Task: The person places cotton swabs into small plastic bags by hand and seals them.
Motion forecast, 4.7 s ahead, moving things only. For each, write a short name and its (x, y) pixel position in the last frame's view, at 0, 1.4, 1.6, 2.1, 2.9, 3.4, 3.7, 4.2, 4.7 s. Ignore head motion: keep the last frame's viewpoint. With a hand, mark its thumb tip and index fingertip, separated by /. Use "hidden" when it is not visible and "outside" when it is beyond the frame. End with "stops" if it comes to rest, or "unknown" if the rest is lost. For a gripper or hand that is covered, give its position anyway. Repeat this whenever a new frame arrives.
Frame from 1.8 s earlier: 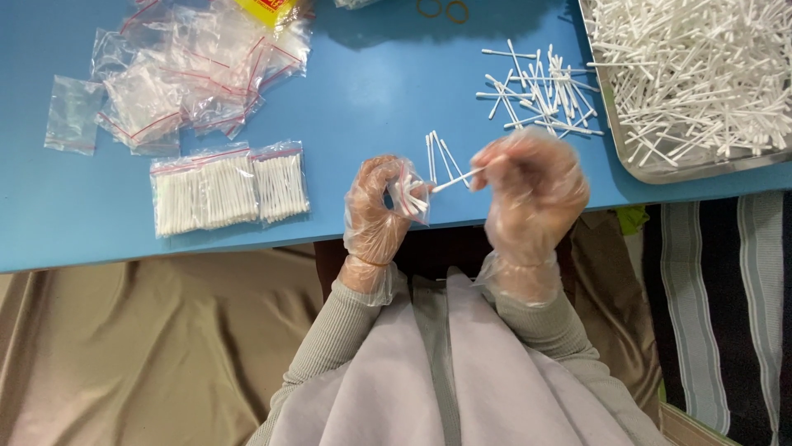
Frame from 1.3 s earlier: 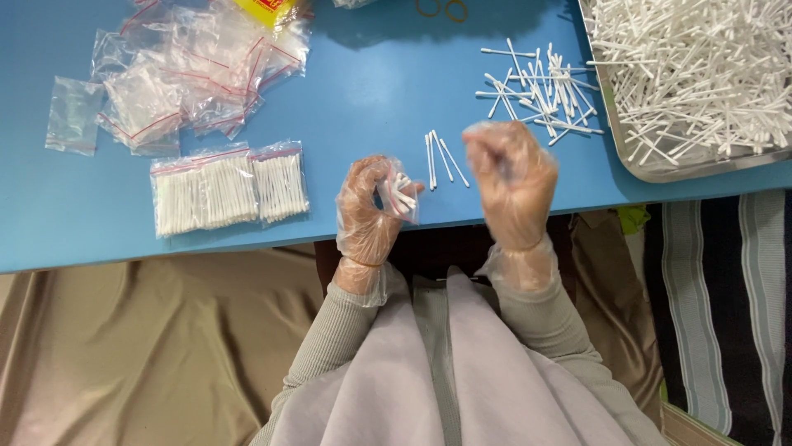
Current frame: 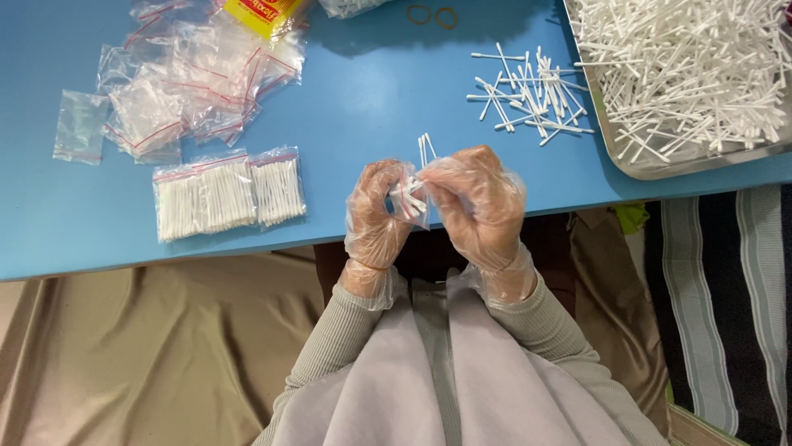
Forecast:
small clear zip bag with red seal: (410, 198) (397, 194) (409, 196) (401, 196) (384, 192) (400, 192) (407, 196) (385, 193) (385, 194)
white cotton swab: (432, 149) (463, 161) (431, 192) hidden hidden hidden hidden hidden hidden
white cotton swab: (424, 152) (424, 152) (424, 152) (424, 152) (439, 141) (450, 167) (409, 187) hidden hidden
left hand: (424, 185)/(406, 175) (428, 185)/(386, 171) (431, 186)/(399, 173) (427, 185)/(395, 173) (417, 180)/(377, 172) (424, 183)/(394, 177) (420, 183)/(406, 174) (413, 181)/(379, 175) (416, 184)/(383, 175)
right hand: (427, 182)/(424, 179) (474, 137)/(471, 118) (453, 179)/(461, 178) (440, 162)/(425, 167) (438, 142)/(444, 145) (483, 141)/(491, 138) (414, 180)/(410, 180) (455, 131)/(448, 128) (430, 146)/(436, 152)

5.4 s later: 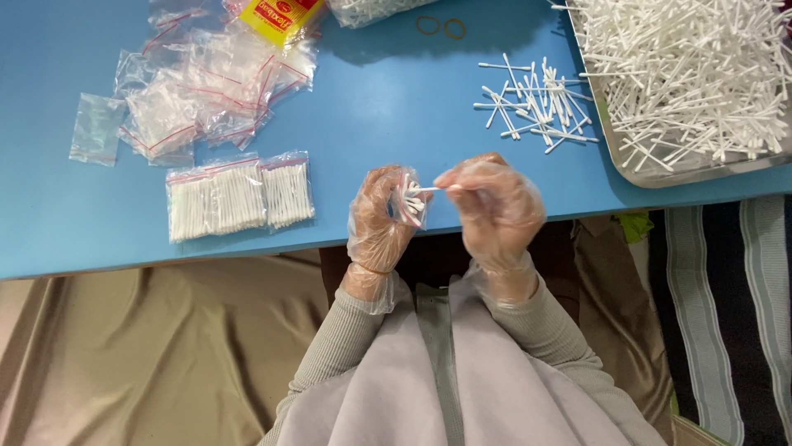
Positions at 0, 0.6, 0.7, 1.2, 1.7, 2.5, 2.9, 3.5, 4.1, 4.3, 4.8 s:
small clear zip bag with red seal: (411, 201) (408, 184) (415, 182) (441, 199) (436, 213) (438, 197) (437, 197) (445, 205) (441, 202) (447, 202) (456, 211)
left hand: (430, 195)/(411, 178) (434, 193)/(411, 170) (439, 187)/(415, 166) (443, 213)/(441, 201) (438, 219)/(429, 223) (444, 208)/(441, 213) (437, 200)/(440, 207) (446, 204)/(448, 201) (434, 195)/(439, 202) (440, 195)/(442, 197) (466, 227)/(455, 216)
right hand: (443, 188)/(453, 191) (415, 202)/(412, 183) (429, 190)/(423, 180) (463, 193)/(461, 190) (454, 199)/(457, 197) (467, 189)/(463, 183) (450, 200)/(457, 174) (444, 194)/(440, 181) (459, 190)/(456, 181) (462, 189)/(467, 168) (475, 176)/(471, 176)

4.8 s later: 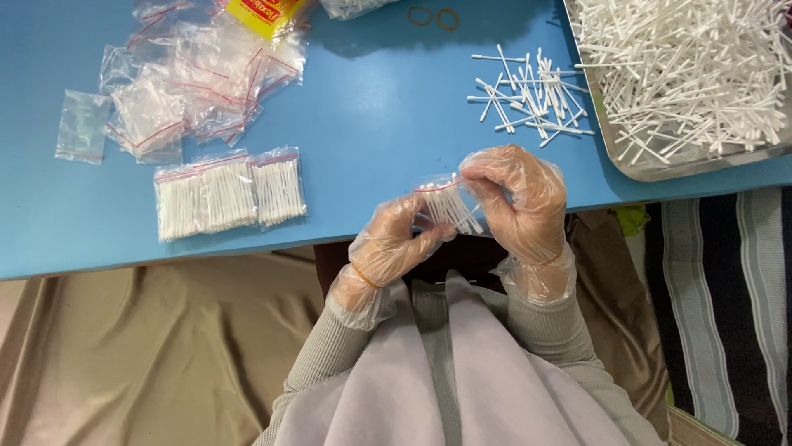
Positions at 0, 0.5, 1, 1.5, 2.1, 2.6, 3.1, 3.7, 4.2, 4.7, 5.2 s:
small clear zip bag with red seal: (449, 207) (429, 193) (419, 166) (417, 176) (407, 169) (422, 176) (428, 185) (429, 184) (427, 205) (431, 219) (434, 222)
left hand: (460, 222)/(448, 212) (446, 207)/(436, 208) (415, 180)/(424, 202) (423, 181)/(421, 197) (414, 181)/(413, 187) (424, 186)/(418, 189) (427, 188)/(420, 197) (428, 181)/(427, 186) (429, 193)/(425, 190) (428, 196)/(422, 195) (432, 194)/(431, 191)
right hand: (467, 172)/(463, 172) (463, 168)/(469, 146) (445, 170)/(448, 180) (428, 182)/(439, 180) (416, 201)/(414, 179) (424, 185)/(427, 176) (416, 193)/(428, 194) (432, 180)/(436, 178) (425, 201)/(421, 176) (422, 204)/(415, 185) (434, 208)/(428, 194)

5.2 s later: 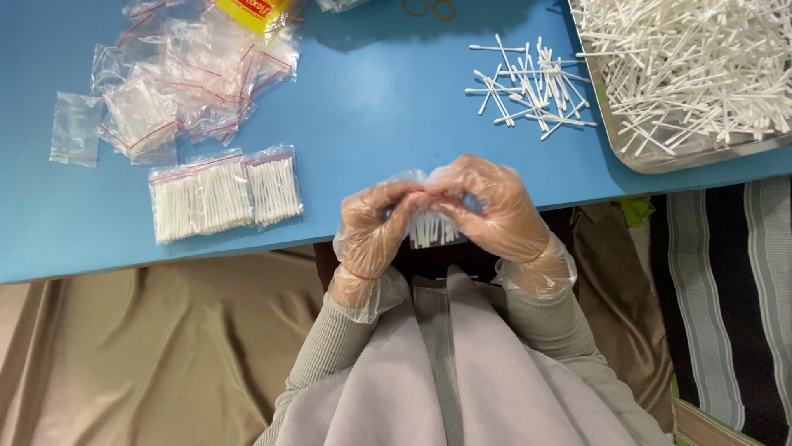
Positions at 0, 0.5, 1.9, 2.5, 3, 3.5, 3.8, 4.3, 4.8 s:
small clear zip bag with red seal: (432, 218) (421, 214) (451, 203) (434, 211) (433, 215) (435, 207) (428, 203) (429, 197) (436, 200)
left hand: (430, 190)/(429, 186) (419, 180)/(415, 177) (426, 195)/(428, 174) (427, 188)/(426, 185) (423, 184)/(426, 184) (446, 188)/(445, 183) (420, 177)/(420, 178) (415, 179)/(415, 181) (424, 193)/(418, 188)
right hand: (431, 204)/(425, 190) (431, 207)/(429, 195) (454, 193)/(455, 189) (436, 196)/(438, 174) (433, 193)/(429, 183) (445, 185)/(443, 183) (455, 179)/(455, 175) (457, 174)/(460, 170) (455, 185)/(462, 172)

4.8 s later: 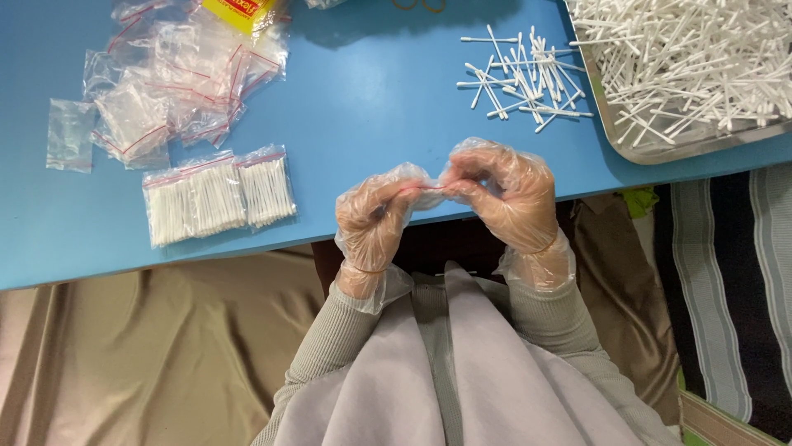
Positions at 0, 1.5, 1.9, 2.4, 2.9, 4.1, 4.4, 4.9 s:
small clear zip bag with red seal: (428, 196) (432, 183) (428, 177) (430, 174) (377, 161) (252, 191) stops
left hand: (417, 188)/(410, 184) (444, 176)/(446, 170) (435, 171)/(435, 166) (423, 168)/(424, 161) (322, 195)/(316, 184) (258, 251)/(228, 149) (256, 248)/(228, 150) (248, 250)/(225, 157)
right hand: (446, 180)/(452, 167) (452, 156)/(451, 160) (421, 168)/(430, 168) (423, 166)/(429, 163) (374, 143)/(381, 125) (259, 253)/(220, 144) (260, 237)/(218, 152) (263, 241)/(238, 163)

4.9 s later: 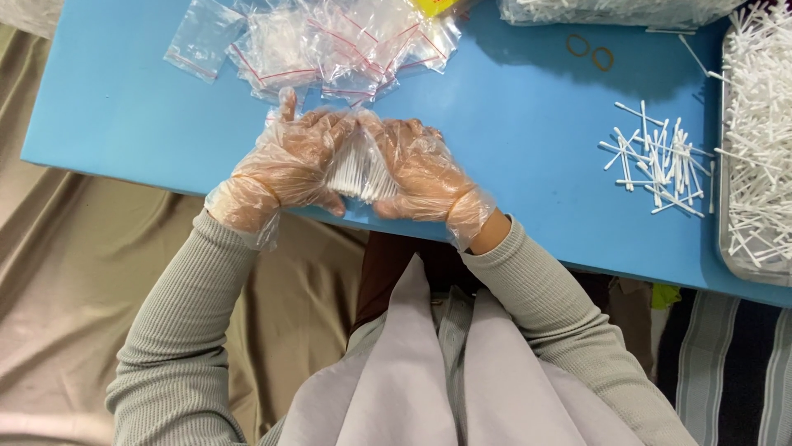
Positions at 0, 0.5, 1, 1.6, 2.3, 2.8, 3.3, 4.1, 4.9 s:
small clear zip bag with red seal: (363, 165) (400, 160) stops
small pile of loose cotton swabs: (660, 160) (660, 160) (660, 160) (672, 158) (670, 147) (698, 156) stops
white cotton swab: hidden hidden hidden hidden hidden hidden (648, 183) (636, 191) (584, 188)
left hand: (337, 219)/(352, 121) (404, 250)/(389, 124) (555, 245)/(559, 179) (627, 191)/(610, 115) (645, 193)/(653, 135) (619, 182)/(614, 161) (619, 184)/(602, 186) (633, 195)/(629, 205) (587, 198)/(569, 204)
right hand: (371, 219)/(372, 134) (461, 185)/(495, 84) (563, 213)/(590, 167) (610, 222)/(675, 183) (611, 195)/(652, 141) (689, 182)/(704, 162) (652, 186)/(664, 177) (693, 197)/(696, 189) (656, 206)/(655, 200)

